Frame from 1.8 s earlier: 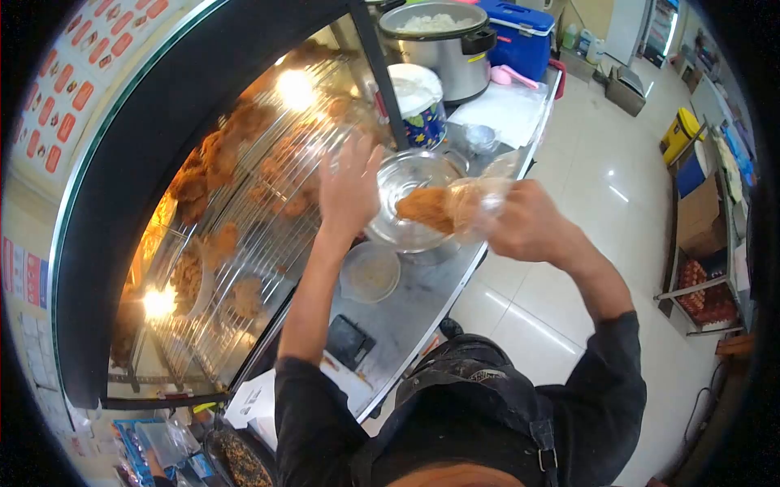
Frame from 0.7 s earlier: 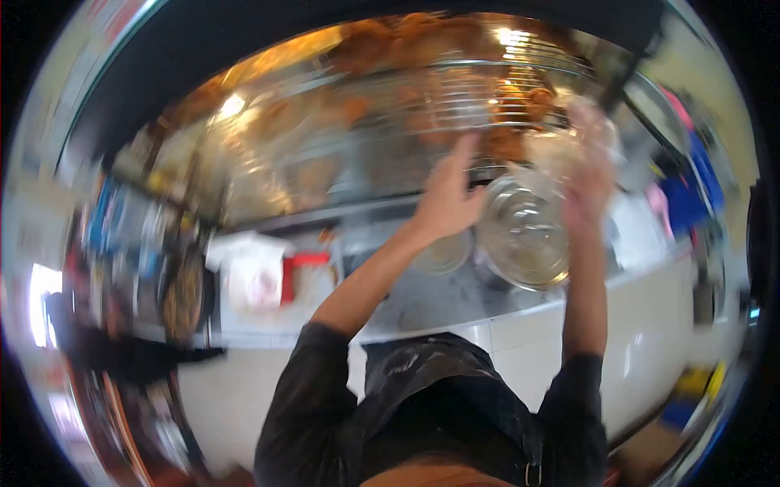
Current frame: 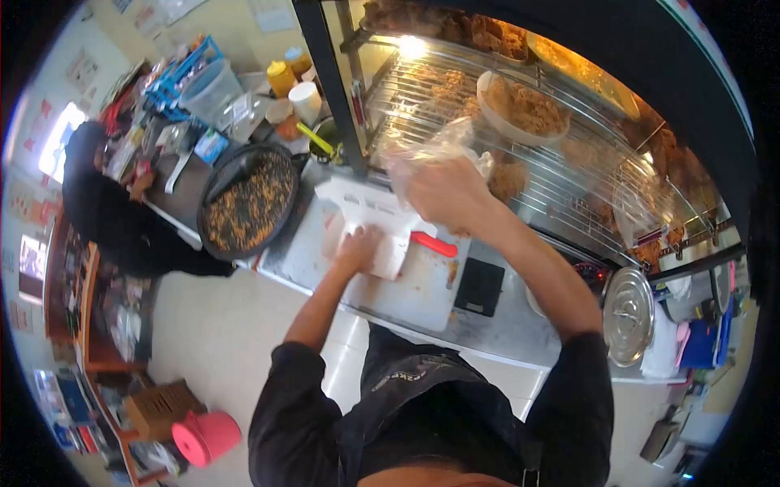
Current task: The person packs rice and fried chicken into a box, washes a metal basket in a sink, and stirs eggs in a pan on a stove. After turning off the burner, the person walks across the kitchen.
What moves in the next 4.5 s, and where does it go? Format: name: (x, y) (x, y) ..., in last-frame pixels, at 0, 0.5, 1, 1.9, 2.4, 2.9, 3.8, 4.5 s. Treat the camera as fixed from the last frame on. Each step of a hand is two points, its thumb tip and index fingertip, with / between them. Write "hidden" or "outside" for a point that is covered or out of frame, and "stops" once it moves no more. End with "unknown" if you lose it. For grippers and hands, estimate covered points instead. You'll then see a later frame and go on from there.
clear plastic glove: (436, 152) (418, 118) (457, 243) (475, 266) (475, 266) hidden hidden hidden
sliding glass door: (591, 195) (591, 195) (591, 195) (591, 195) (624, 191) (718, 359) hidden hidden
sliding glass door: (451, 122) (464, 142) (536, 182) (491, 152) (471, 116) hidden hidden hidden
paper-wrapped rice portion: (344, 240) (308, 221) (300, 237) hidden hidden hidden hidden (749, 294)
left hand: (370, 257)/(378, 235) (318, 226)/(329, 209) (308, 241)/(318, 221) (414, 161)/(447, 127) (339, 154)/(364, 98) (625, 363)/(656, 336) unknown
right hand: (423, 189)/(426, 186) (391, 147)/(397, 145) (449, 245)/(465, 226) (527, 249)/(542, 247) (655, 272)/(661, 266) (668, 410)/(679, 400) unknown

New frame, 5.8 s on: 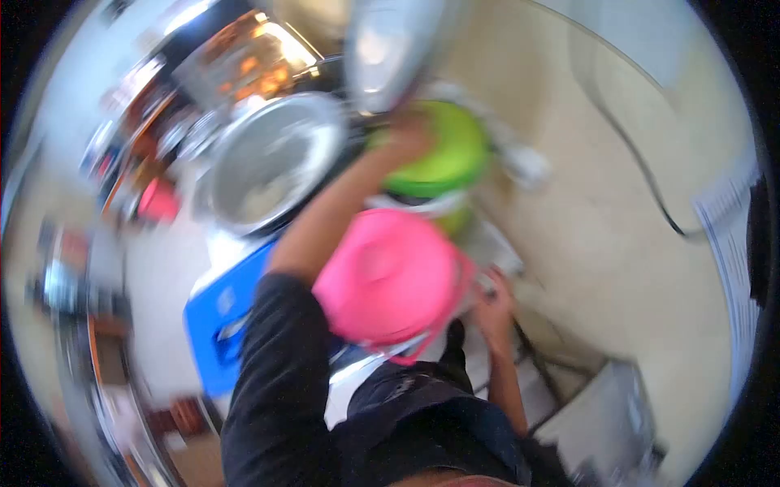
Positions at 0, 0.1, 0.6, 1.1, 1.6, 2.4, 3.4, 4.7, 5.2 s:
green container lid: (436, 146) (448, 147) (423, 155) (436, 157) (436, 157) (436, 157) (436, 157) hidden hidden
left hand: (441, 132)/(433, 116) (440, 138)/(431, 121) (394, 223)/(382, 189) outside outside unknown
right hand: (479, 287)/(490, 272) (490, 324)/(499, 311) (480, 392)/(493, 381) outside outside outside unknown

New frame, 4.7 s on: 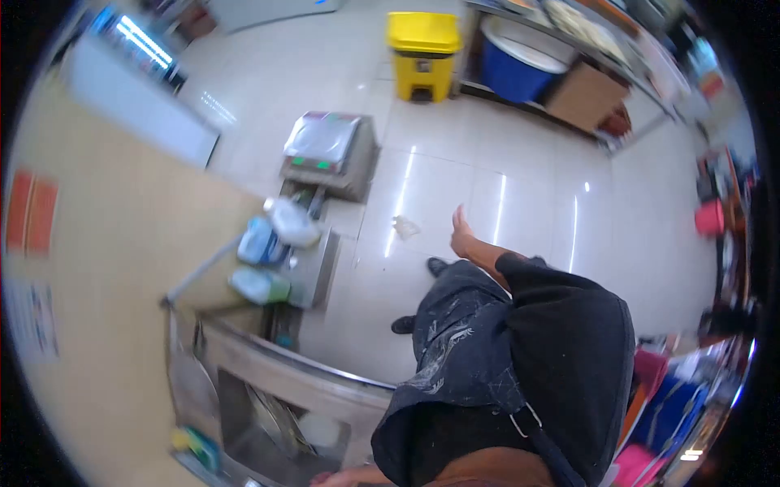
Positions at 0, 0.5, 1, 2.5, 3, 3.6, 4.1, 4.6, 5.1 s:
left hand: (295, 457)/(289, 460) (486, 229)/(474, 233) (641, 146)/(636, 145) (644, 13)/(644, 15) outside stops
right hand: (426, 236)/(429, 229) (618, 202)/(615, 205) (663, 251)/(658, 256) (652, 26)/(652, 27) outside outside outside outside outside

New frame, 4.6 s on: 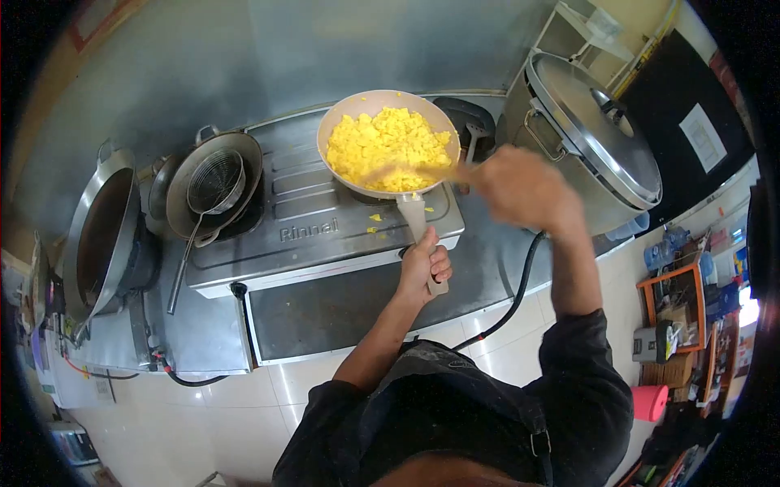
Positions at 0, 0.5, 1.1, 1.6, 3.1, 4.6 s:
beige frying pan with scrambled eggs: (388, 144) (384, 142) (382, 133) (384, 141) (373, 132) (384, 125)
wooden-handled pink spatula: (424, 172) (400, 66) (417, 146) (400, 150) (377, 125) (452, 129)
right hand: (493, 189)/(449, 171) (440, 58)/(440, 52) (459, 175)/(442, 157) (441, 177)/(418, 156) (463, 135)/(439, 129) (527, 151)/(504, 145)

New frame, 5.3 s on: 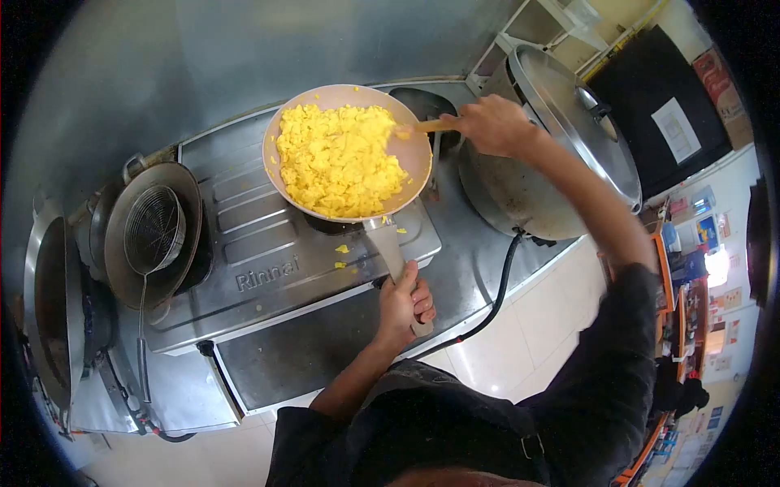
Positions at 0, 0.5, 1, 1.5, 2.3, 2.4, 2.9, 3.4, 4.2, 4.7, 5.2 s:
wooden-handled pink spatula: (427, 125) (429, 153) (383, 158) (409, 175) (395, 160) (420, 162) (390, 175) (344, 116) (383, 176) (440, 179) (386, 175)
left hand: (411, 261)/(416, 285) (415, 254)/(418, 282) (411, 255)/(413, 278) (411, 261)/(411, 282) (408, 258)/(408, 274) (407, 257)/(409, 274) (405, 256)/(409, 270) (404, 257)/(405, 279) (403, 257)/(406, 271) stops
right hand: (476, 129)/(446, 121) (503, 171)/(484, 156) (439, 177)/(412, 163) (467, 200)/(445, 183) (446, 179)/(412, 152) (482, 185)/(450, 159) (446, 181)/(421, 172) (385, 115)/(361, 108) (432, 185)/(400, 173) (488, 199)/(455, 184) (417, 200)/(404, 179)

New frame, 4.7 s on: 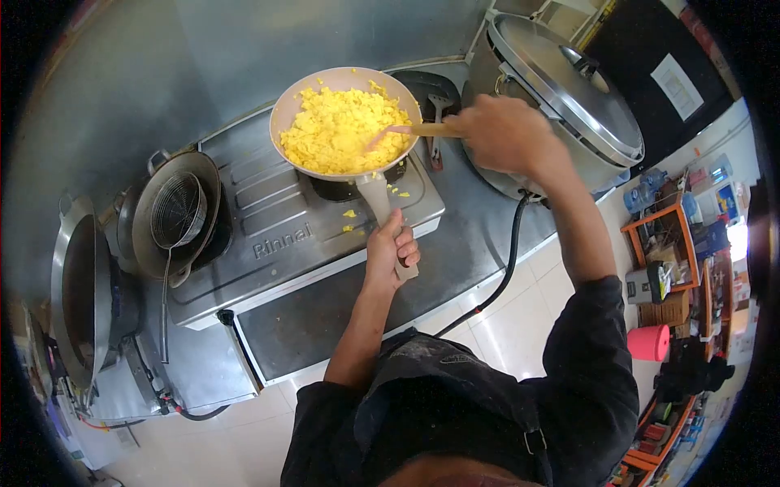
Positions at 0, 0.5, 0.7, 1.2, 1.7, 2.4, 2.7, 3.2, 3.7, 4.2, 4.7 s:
beige frying pan with scrambled eggs: (345, 123) (341, 122) (341, 122) (338, 118) (338, 121) (345, 130) (351, 134) (357, 139) (340, 133) (334, 135) (331, 128)
wooden-handled pink spatula: (418, 129) (377, 137) (368, 99) (377, 100) (385, 144) (338, 102) (383, 117) (390, 133) (388, 141) (401, 127) (374, 143)
left hand: (396, 209)/(400, 222) (397, 206)/(399, 223) (396, 207)/(398, 226) (396, 208)/(401, 222) (395, 206)/(395, 224) (399, 228)/(400, 248) (399, 229)/(402, 246) (404, 230)/(407, 242) (409, 223)/(411, 243) (421, 224)/(423, 246) (406, 220)/(405, 244)
right hand: (464, 141)/(433, 132) (407, 156)/(394, 140) (406, 97)/(405, 92) (412, 108)/(399, 103) (438, 137)/(425, 131) (381, 86)/(360, 87) (431, 118)/(418, 107) (421, 142)/(412, 135) (419, 155)/(411, 144) (432, 124)/(446, 128) (436, 172)/(415, 141)

